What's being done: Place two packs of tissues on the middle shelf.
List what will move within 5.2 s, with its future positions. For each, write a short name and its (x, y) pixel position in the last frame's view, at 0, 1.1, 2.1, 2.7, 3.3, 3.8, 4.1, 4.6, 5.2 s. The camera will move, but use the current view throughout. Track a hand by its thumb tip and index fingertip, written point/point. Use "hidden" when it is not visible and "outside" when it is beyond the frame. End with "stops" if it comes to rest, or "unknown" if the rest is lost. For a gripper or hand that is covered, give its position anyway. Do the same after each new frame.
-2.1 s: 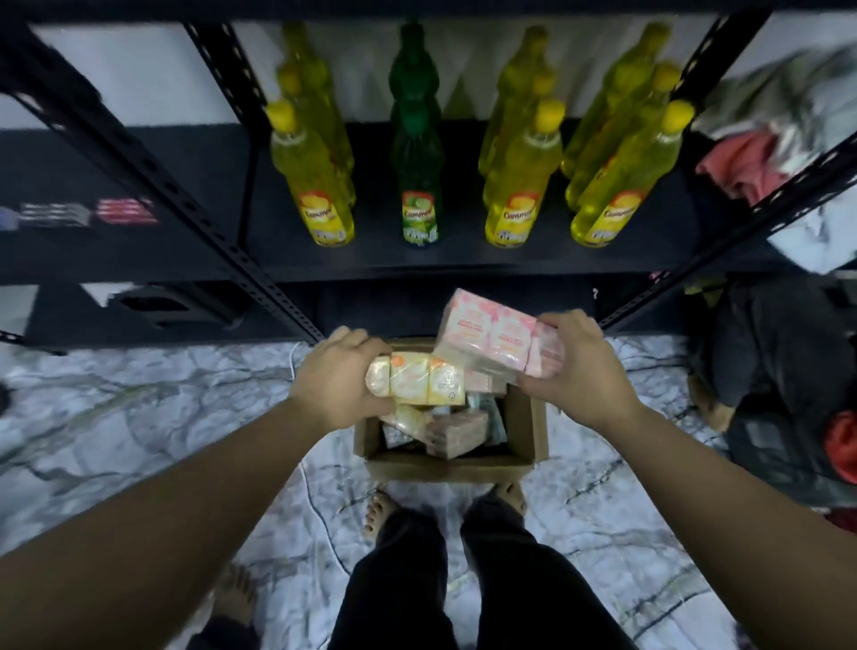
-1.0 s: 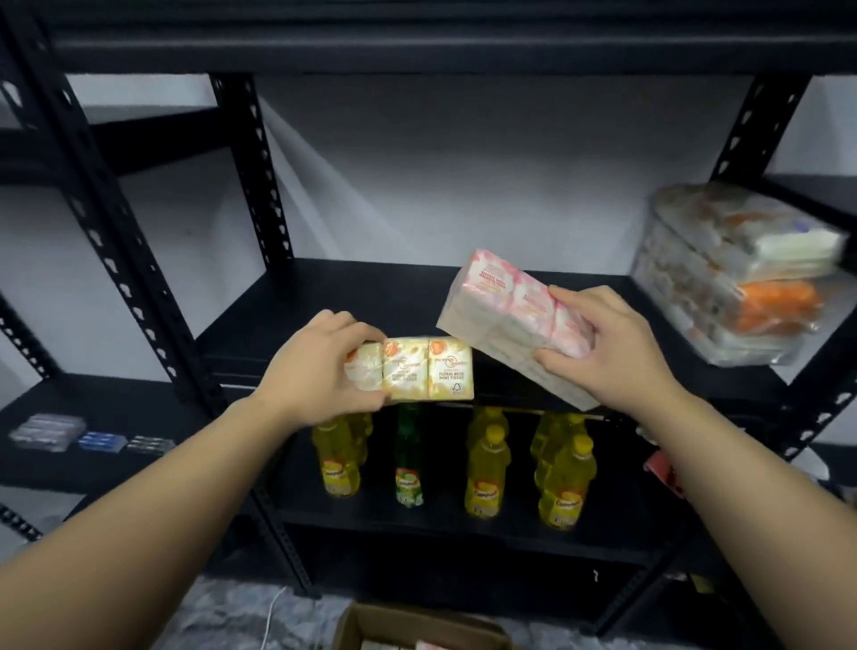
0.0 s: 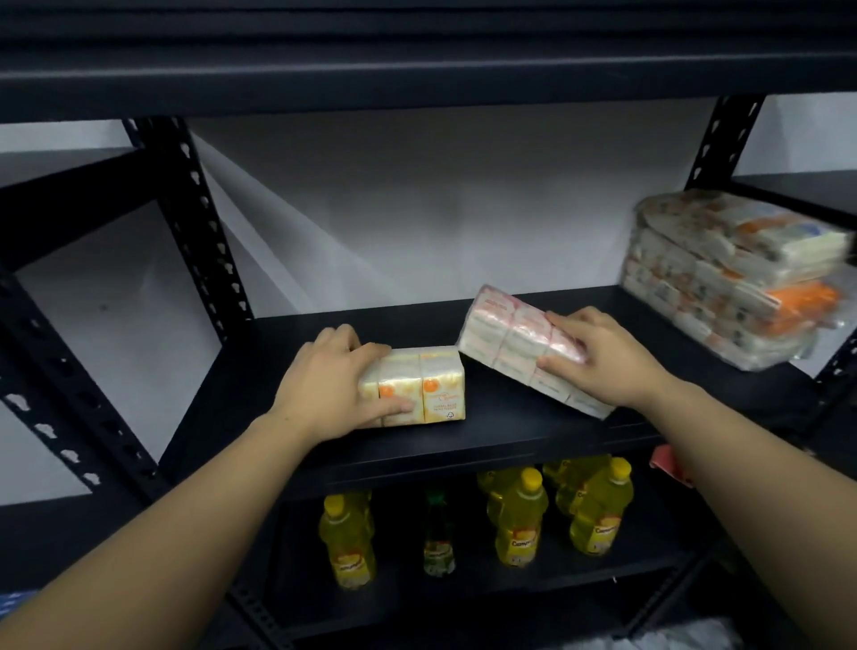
yellow tissue pack: (395, 386) (364, 376) (364, 376) (375, 377) (373, 368) (362, 327) (358, 309) stops
pink tissue pack: (533, 348) (578, 367) (576, 369) (551, 366) (531, 355) (497, 316) (485, 298) stops
left hand: (410, 403)/(389, 344) (526, 362)/(506, 327) (546, 339)/(533, 340) (480, 370)/(458, 323) (436, 381)/(426, 326) (414, 336)/(402, 296) (406, 313)/(395, 278) (401, 304)/(391, 270) (417, 355)/(397, 325)
right hand: (541, 358)/(548, 309) (571, 357)/(578, 324) (613, 358)/(604, 328) (555, 367)/(545, 325) (485, 369)/(482, 322) (452, 325)/(452, 292) (444, 306)/(443, 277) (440, 299)/(441, 270) (438, 347)/(453, 311)

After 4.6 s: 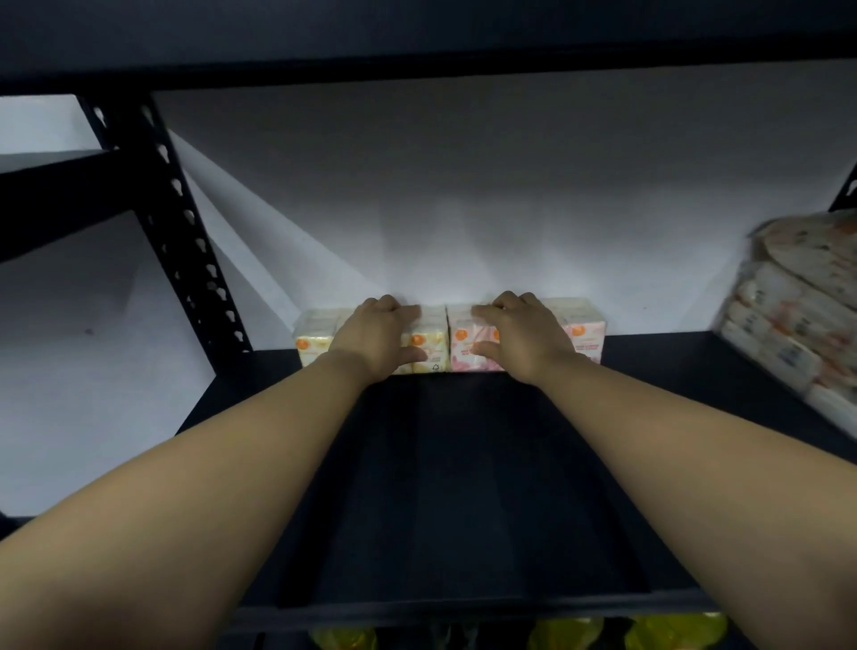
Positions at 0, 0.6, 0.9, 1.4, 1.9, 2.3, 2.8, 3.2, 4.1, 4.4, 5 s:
left hand: (424, 349)/(414, 303) (436, 431)/(414, 382) (457, 527)/(427, 465) outside outside outside outside outside outside outside outside
right hand: (474, 345)/(477, 306) (465, 424)/(489, 369) (471, 511)/(500, 449) outside outside outside outside outside outside outside outside

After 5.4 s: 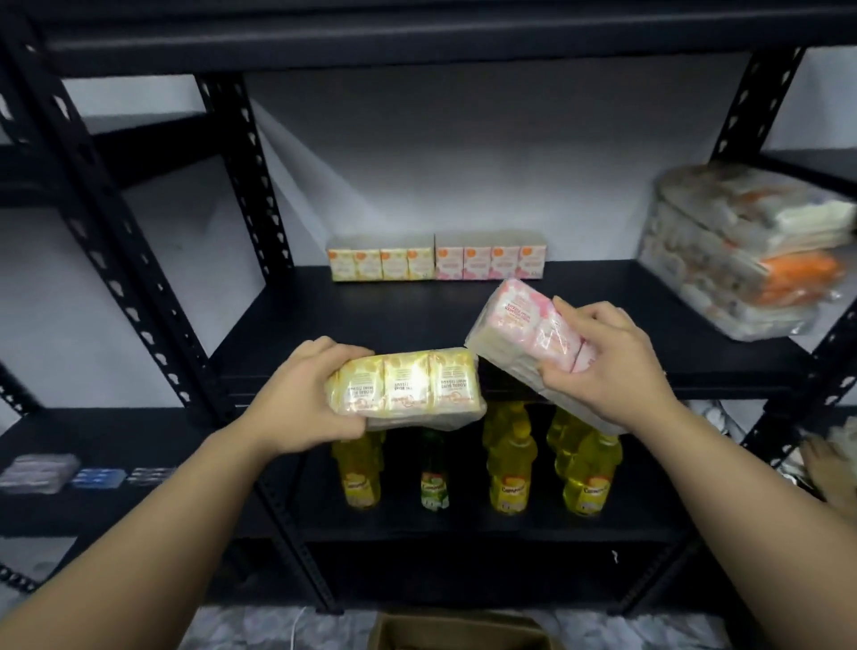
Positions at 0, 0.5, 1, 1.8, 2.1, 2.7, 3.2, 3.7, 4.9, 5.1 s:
yellow tissue pack: (404, 389) (354, 327) (363, 317) (349, 308) (351, 296) (354, 298) (367, 281) (372, 268) stops
pink tissue pack: (542, 351) (507, 323) (510, 318) (514, 314) (514, 314) (514, 317) (519, 321) (521, 322) (508, 324) (508, 325)
left hand: (363, 423)/(375, 356) (326, 346)/(343, 301) (337, 332)/(344, 294) (330, 301)/(324, 295) (336, 285)/(336, 279) (387, 324)/(388, 279) (393, 303)/(393, 266) (396, 288)/(396, 255) (454, 290)/(452, 297) (452, 293)/(447, 283)
right hand: (543, 369)/(554, 299) (489, 325)/(497, 275) (492, 324)/(487, 281) (402, 298)/(410, 296) (402, 283)/(412, 271) (436, 313)/(452, 278) (455, 323)/(471, 282) (455, 322)/(470, 283) (551, 300)/(558, 285) (530, 319)/(548, 284)

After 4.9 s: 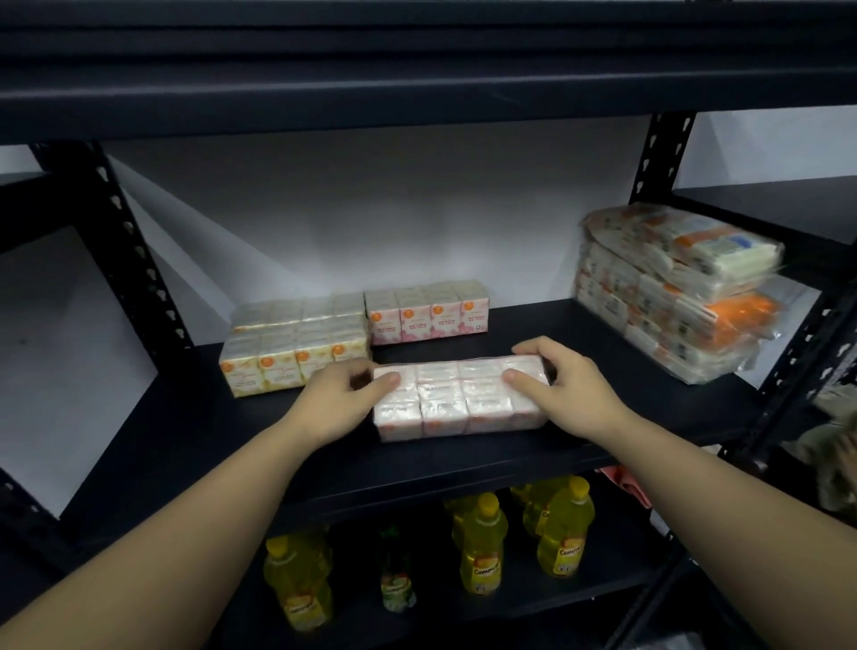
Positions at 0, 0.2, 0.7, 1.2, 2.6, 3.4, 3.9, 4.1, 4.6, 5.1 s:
pink tissue pack: (461, 397) (461, 397) (460, 378) (436, 345) (442, 337) stops
left hand: (396, 374)/(393, 379) (393, 377)/(385, 360) (364, 410)/(359, 398) (364, 424)/(360, 408) (318, 356)/(313, 331) (391, 528)/(368, 478) outside outside outside outside
right hand: (508, 374)/(512, 353) (490, 402)/(501, 352) (481, 382)/(494, 340) (455, 344)/(472, 311) (421, 345)/(425, 315) (450, 511)/(462, 465) outside/(499, 648) outside outside outside

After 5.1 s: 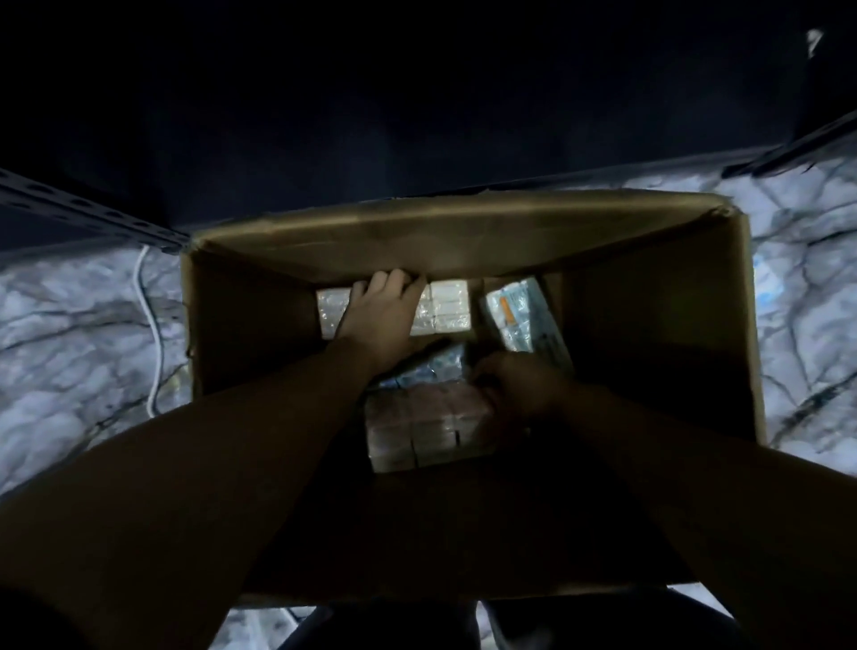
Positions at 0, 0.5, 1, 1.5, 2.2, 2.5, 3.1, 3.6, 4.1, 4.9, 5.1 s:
yellow and white tissue pack: (395, 308) (415, 313) hidden hidden hidden hidden hidden hidden hidden hidden hidden
pink tissue pack: (442, 425) (453, 428) outside hidden hidden hidden hidden hidden hidden hidden hidden
left hand: (439, 338)/(419, 275) (443, 343)/(425, 286) (505, 522)/(408, 134) unknown
right hand: (477, 419)/(470, 384) (480, 448)/(488, 398) unknown

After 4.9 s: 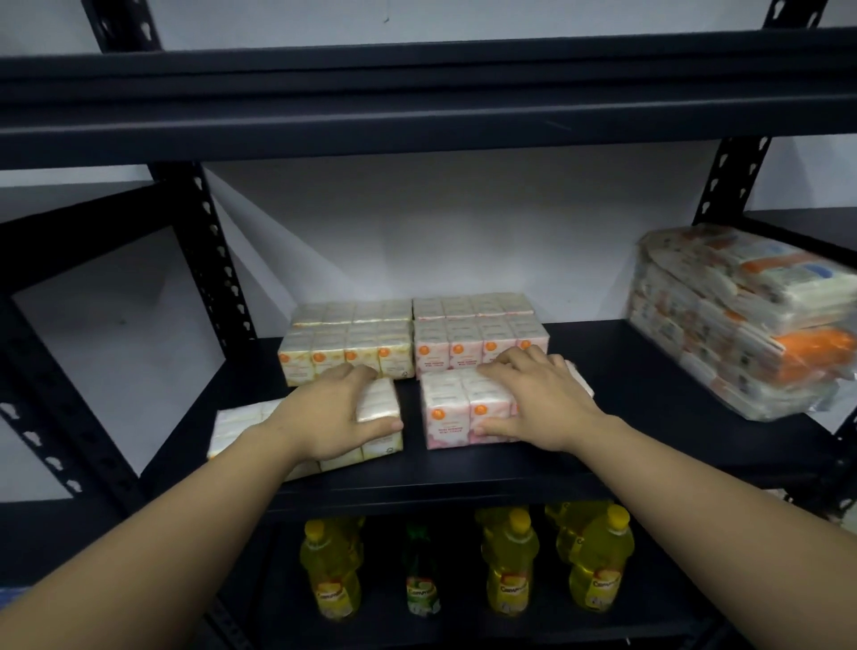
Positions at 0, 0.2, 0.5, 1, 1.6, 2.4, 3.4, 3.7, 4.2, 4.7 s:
yellow and white tissue pack: (305, 429) (304, 428) (303, 428) (305, 436) (303, 435) (339, 386) (340, 377) (337, 381) stops
pink tissue pack: (503, 405) (492, 392) (489, 376) (483, 379) (480, 382) (485, 377) (486, 370) (487, 375) stops
left hand: (400, 420)/(377, 371) (393, 423)/(370, 377) (392, 421)/(370, 376) (361, 412)/(351, 373) (300, 454)/(296, 399) (339, 395)/(339, 357) (368, 381)/(358, 329) (368, 390)/(356, 332) (395, 417)/(379, 362) (451, 568)/(421, 495)
right hand: (476, 427)/(478, 362) (463, 413)/(469, 355) (460, 397)/(469, 344) (443, 396)/(456, 342) (364, 428)/(367, 389) (439, 390)/(439, 358) (425, 389)/(439, 328) (426, 395)/(431, 335) (429, 409)/(442, 360) (504, 551)/(508, 503)

